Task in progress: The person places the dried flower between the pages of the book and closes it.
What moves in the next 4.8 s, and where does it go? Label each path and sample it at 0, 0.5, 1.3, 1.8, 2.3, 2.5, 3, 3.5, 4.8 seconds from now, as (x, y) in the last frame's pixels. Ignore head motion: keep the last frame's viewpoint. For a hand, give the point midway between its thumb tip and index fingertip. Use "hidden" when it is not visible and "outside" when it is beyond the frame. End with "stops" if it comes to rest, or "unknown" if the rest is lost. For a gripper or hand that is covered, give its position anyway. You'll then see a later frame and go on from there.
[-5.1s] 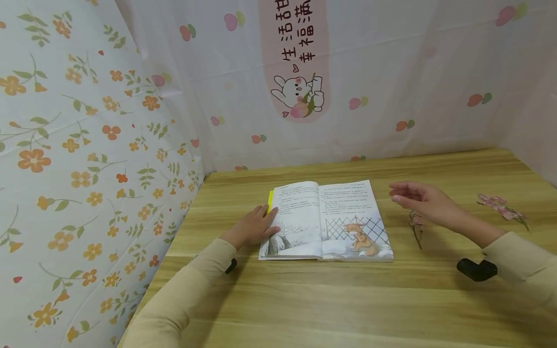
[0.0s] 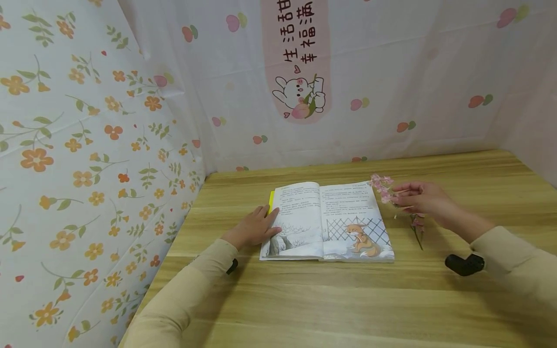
pink dried flower sprig: (385, 190) (350, 202) (332, 215) (330, 220) stops
right hand: (395, 196) (360, 207) (340, 221) (340, 221) (351, 191) (354, 186) (356, 187) (359, 190) (357, 173)

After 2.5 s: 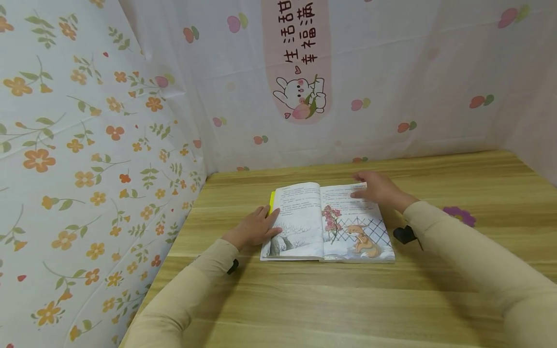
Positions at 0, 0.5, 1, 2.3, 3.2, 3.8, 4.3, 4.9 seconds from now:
left hand: (283, 220) (283, 220) (283, 220) (283, 220) (281, 220) (275, 216) (278, 210) (285, 218)
right hand: (355, 187) (356, 187) (359, 190) (357, 173) (314, 228) (307, 241) (303, 244) unknown

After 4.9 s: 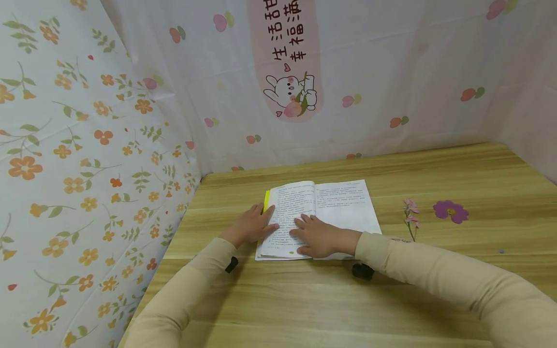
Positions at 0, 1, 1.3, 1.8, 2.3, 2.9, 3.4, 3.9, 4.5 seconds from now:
purple pressed flower: (451, 212) (451, 212) (451, 212) (451, 212) (451, 212) (450, 212) (448, 211) (447, 209) (433, 196)

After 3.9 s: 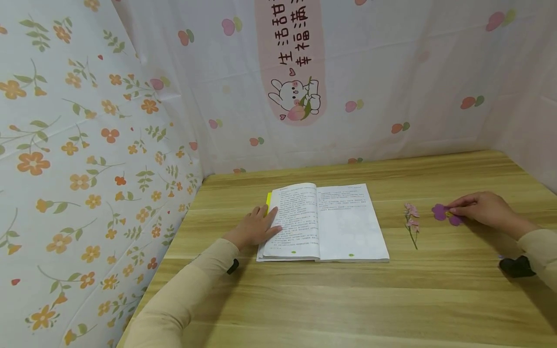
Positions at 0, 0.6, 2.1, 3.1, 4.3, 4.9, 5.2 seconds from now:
purple pressed flower: (447, 214) (434, 200) (343, 219) (332, 226) stops
right hand: (454, 209) (442, 197) (347, 213) (335, 220) (354, 193) stops

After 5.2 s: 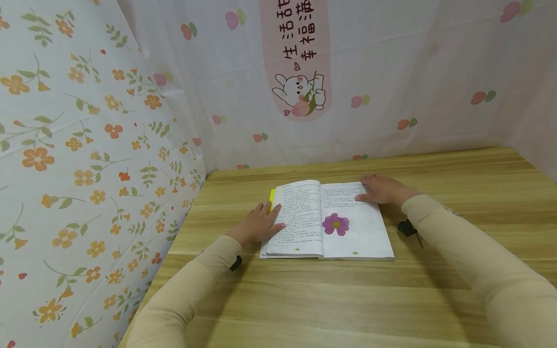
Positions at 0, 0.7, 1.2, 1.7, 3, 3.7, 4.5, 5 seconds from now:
right hand: (362, 189) (361, 181) (363, 178) (349, 176) (306, 232) (302, 237) (301, 239) (306, 231)

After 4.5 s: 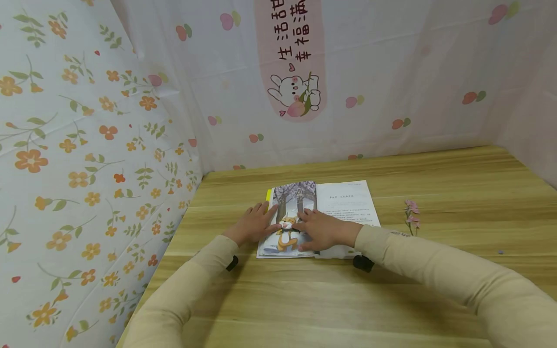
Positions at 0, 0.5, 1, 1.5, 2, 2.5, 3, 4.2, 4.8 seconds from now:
right hand: (297, 238) (302, 230) (342, 209) (391, 200) (414, 214) (419, 222) (419, 225) (417, 216) (414, 214)

